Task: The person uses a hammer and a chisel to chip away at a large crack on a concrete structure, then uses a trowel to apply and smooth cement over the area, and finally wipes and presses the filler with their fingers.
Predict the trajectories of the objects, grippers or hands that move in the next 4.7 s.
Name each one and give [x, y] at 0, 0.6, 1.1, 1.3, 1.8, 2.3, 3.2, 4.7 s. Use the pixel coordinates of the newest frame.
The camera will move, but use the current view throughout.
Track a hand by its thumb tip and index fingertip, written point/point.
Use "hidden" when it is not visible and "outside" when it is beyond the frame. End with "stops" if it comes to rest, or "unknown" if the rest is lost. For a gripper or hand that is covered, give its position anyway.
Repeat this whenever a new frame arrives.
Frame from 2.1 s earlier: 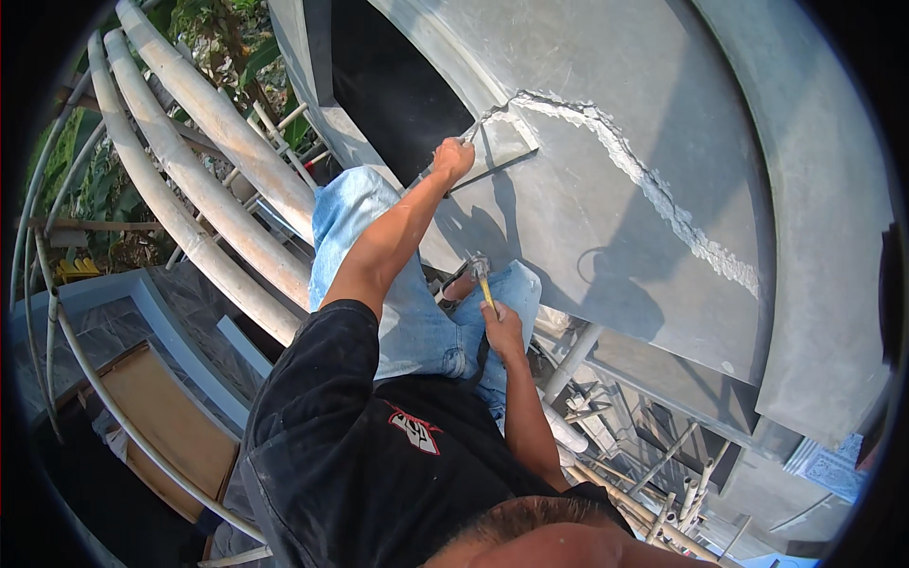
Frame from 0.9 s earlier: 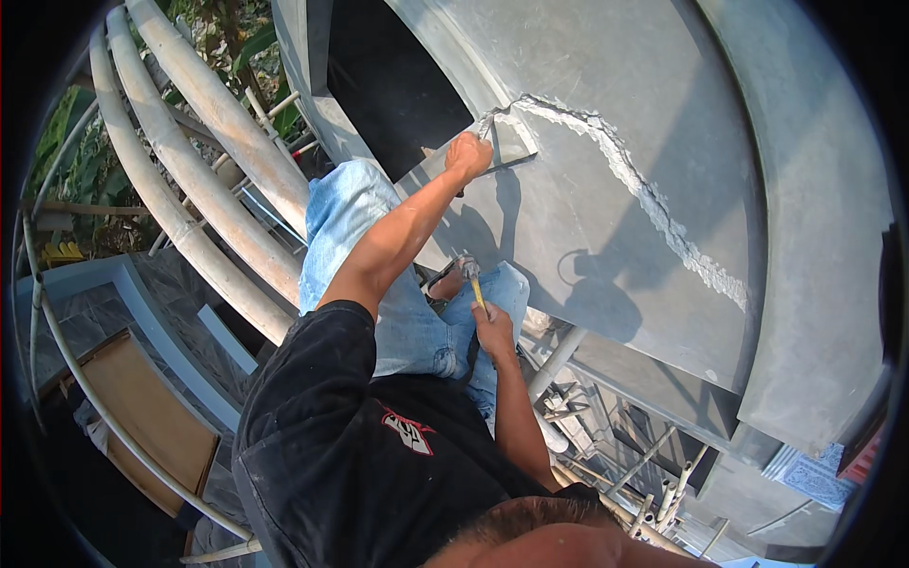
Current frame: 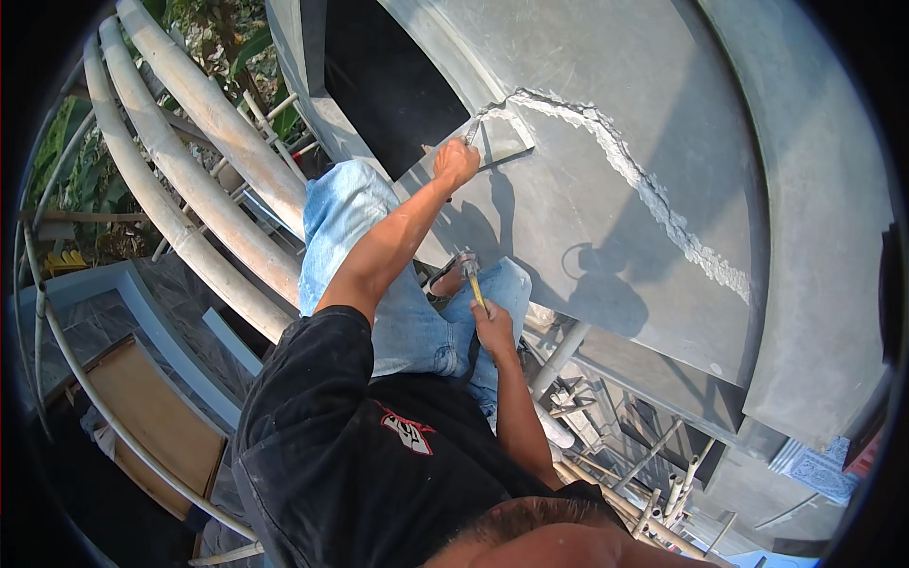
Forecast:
claw hammer with yellow and black handle: [476, 290] [475, 290] [477, 291] [476, 289] [499, 288] [495, 292] [504, 298] [500, 301]
steel chisel: [462, 149] [458, 152] [462, 154] [461, 153] [465, 171] [457, 151] [450, 141] [452, 141]
right hand: [475, 302]/[477, 310] [474, 302]/[476, 311] [475, 302]/[478, 314] [474, 303]/[478, 315] [487, 290]/[485, 305] [487, 295]/[481, 303] [496, 300]/[491, 317] [492, 305]/[487, 318]

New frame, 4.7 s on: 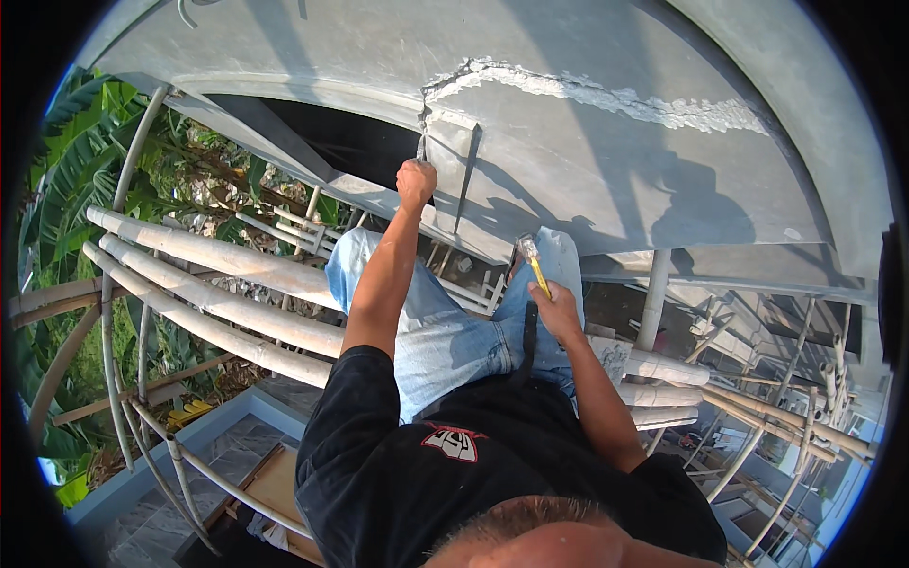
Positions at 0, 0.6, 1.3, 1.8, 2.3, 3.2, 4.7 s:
claw hammer with yellow and black handle: [540, 277] [539, 277] [533, 278] [534, 279] [535, 279] [534, 279] [542, 237]
steel chisel: [419, 165] [419, 160] [418, 166] [418, 161] [419, 160] [419, 153] [509, 210]
left hand: [423, 161]/[421, 167] [422, 158]/[419, 164] [423, 164]/[419, 170] [423, 158]/[419, 162] [424, 159]/[422, 164] [423, 158]/[421, 164] [496, 188]/[503, 195]
right hand: [531, 285]/[537, 298] [531, 286]/[537, 299] [525, 286]/[533, 300] [527, 289]/[535, 302] [529, 288]/[536, 301] [529, 289]/[537, 303] [520, 240]/[523, 235]

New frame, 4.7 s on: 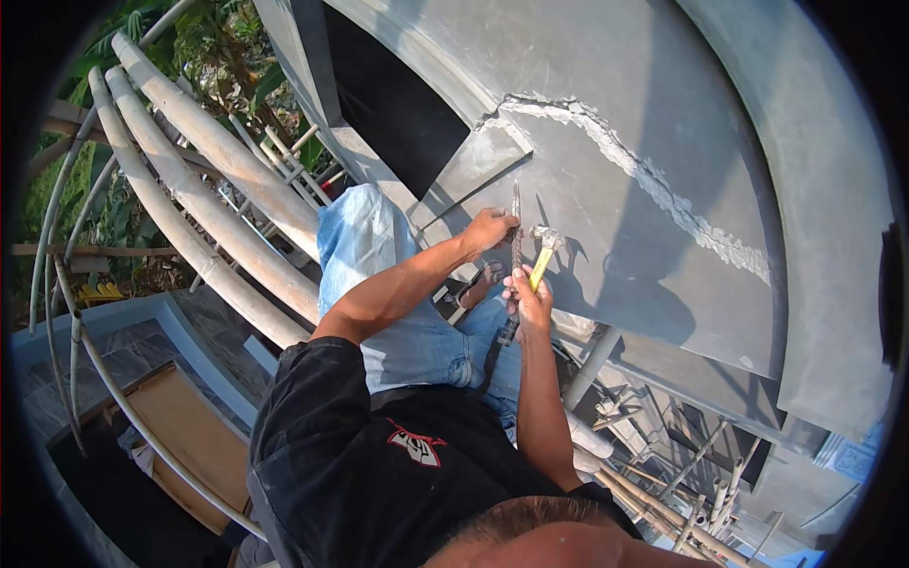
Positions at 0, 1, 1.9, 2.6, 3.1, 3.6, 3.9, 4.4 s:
claw hammer with yellow and black handle: [535, 275] [563, 327] [558, 323] [558, 321] [528, 265] [540, 300] [549, 319] [547, 314]
steel chisel: [516, 239] [538, 286] [530, 282] [529, 279] [501, 230] [474, 170] stops
left hand: [513, 214]/[514, 223] [472, 138]/[468, 135] [476, 142]/[468, 131] [479, 157]/[474, 135] [498, 196]/[504, 208] [469, 150]/[477, 155] stops
right hand: [517, 271]/[517, 266] [548, 323]/[545, 318] [544, 321]/[541, 316] [539, 318]/[536, 311] [507, 258]/[507, 255] [528, 294]/[521, 295] [539, 313]/[531, 316] [535, 308]/[529, 311]

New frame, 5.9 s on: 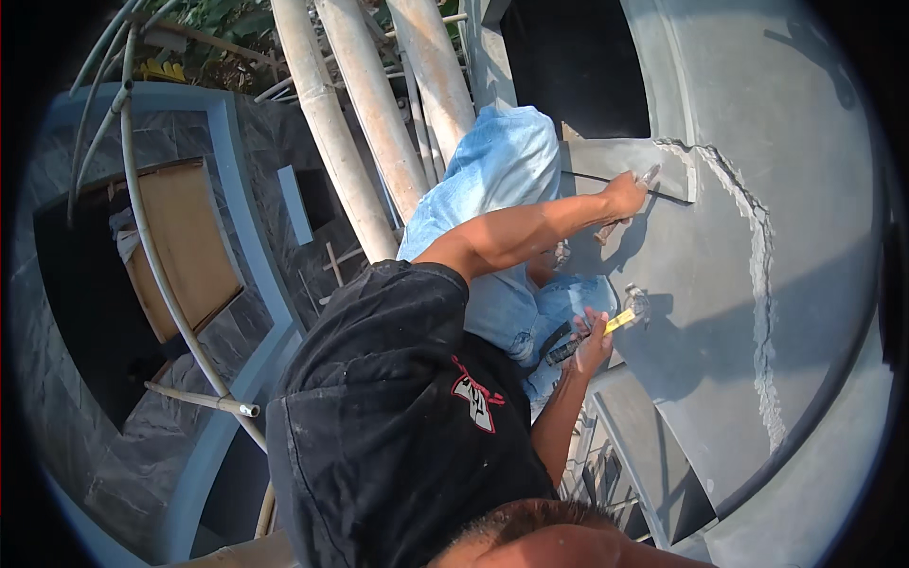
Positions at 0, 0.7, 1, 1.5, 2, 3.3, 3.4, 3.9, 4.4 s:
claw hammer with yellow and black handle: [604, 328] [626, 285] [619, 278] [582, 277] [559, 253] [607, 300] [609, 315] [733, 406] [735, 402]
steel chisel: [626, 203] [618, 251] [620, 233] [599, 225] [570, 209] [631, 284] [636, 297] [621, 268] [595, 235]
left hand: [645, 187]/[641, 196] [643, 270]/[627, 260] [641, 261]/[627, 247] [615, 243]/[608, 236] [586, 217]/[583, 220] [629, 308]/[631, 293] [634, 318]/[636, 303] [630, 290]/[616, 270] [627, 241]/[599, 232]
right hand: [607, 317]/[596, 314] [617, 272]/[614, 278] [606, 268]/[605, 273] [593, 290]/[584, 287] [745, 349]/[767, 391] [570, 302]/[608, 299] [583, 314]/[615, 317] [719, 407]/[720, 404] [724, 402]/[717, 401]

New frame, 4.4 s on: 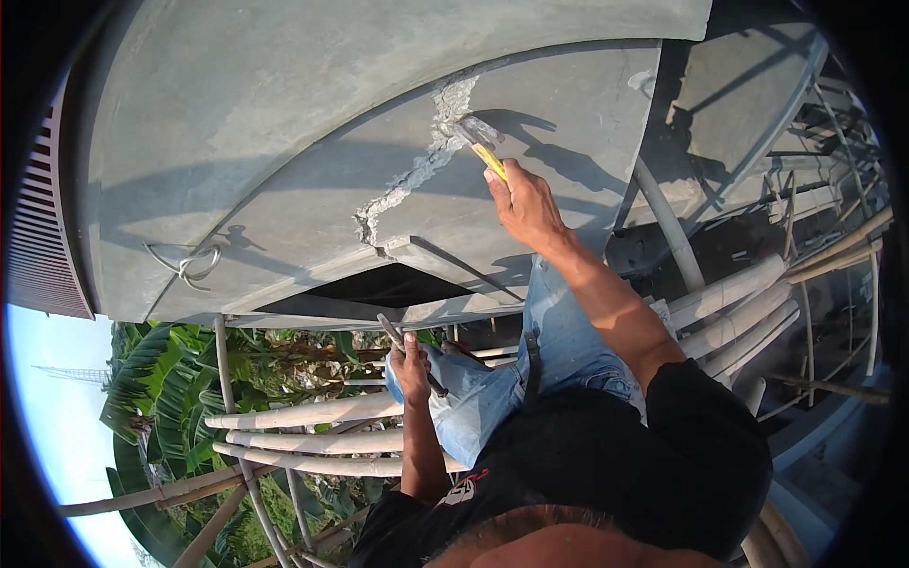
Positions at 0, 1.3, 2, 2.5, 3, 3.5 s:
claw hammer with yellow and black handle: [489, 158] [641, 330] [686, 378] [683, 377] [685, 375] [687, 368]
steel chisel: [411, 354] [626, 312] [688, 361] hidden hidden hidden
left hand: [408, 332]/[415, 345] [595, 306]/[583, 278] [363, 37]/outside [347, 51]/outside [329, 47]/[275, 0] [351, 40]/outside
right hand: [491, 180]/[505, 178] [628, 346]/[642, 340] [673, 373]/[683, 376] stops

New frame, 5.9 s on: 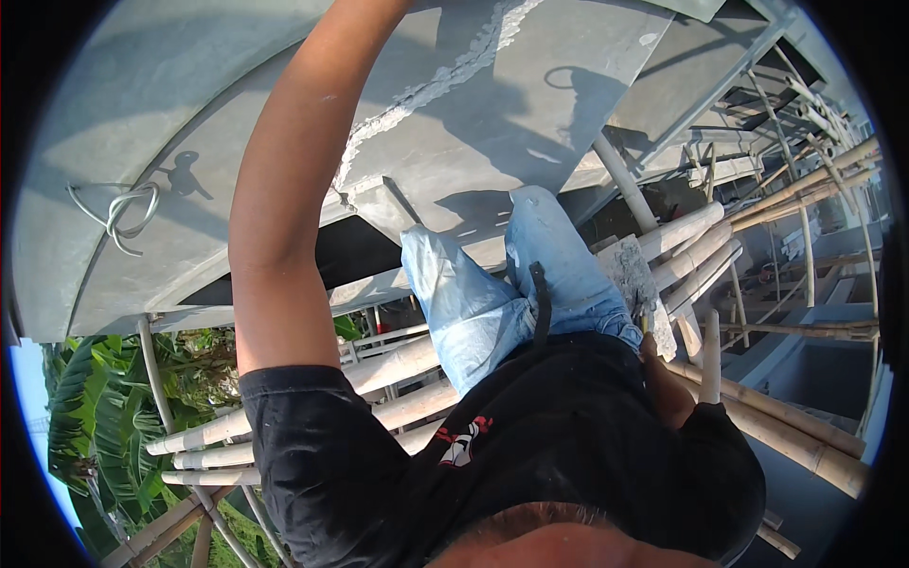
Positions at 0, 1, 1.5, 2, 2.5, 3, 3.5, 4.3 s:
claw hammer with yellow and black handle: [646, 325] [635, 329] [637, 331] [638, 330] [631, 333] [630, 333] [625, 333] [620, 337]
left hand: outside [404, 107]/[392, 122] [401, 109]/[396, 116] [398, 110]/[396, 117] [390, 118]/[385, 127] [437, 86]/[421, 102] [463, 86]/[408, 79] [494, 125]/[472, 97]
right hand: [632, 338]/[636, 338] [633, 338]/[632, 341] [634, 341]/[635, 342] [634, 344]/[635, 342] [630, 345]/[630, 343] [627, 346]/[629, 345] [613, 343]/[625, 345] [609, 344]/[620, 348]

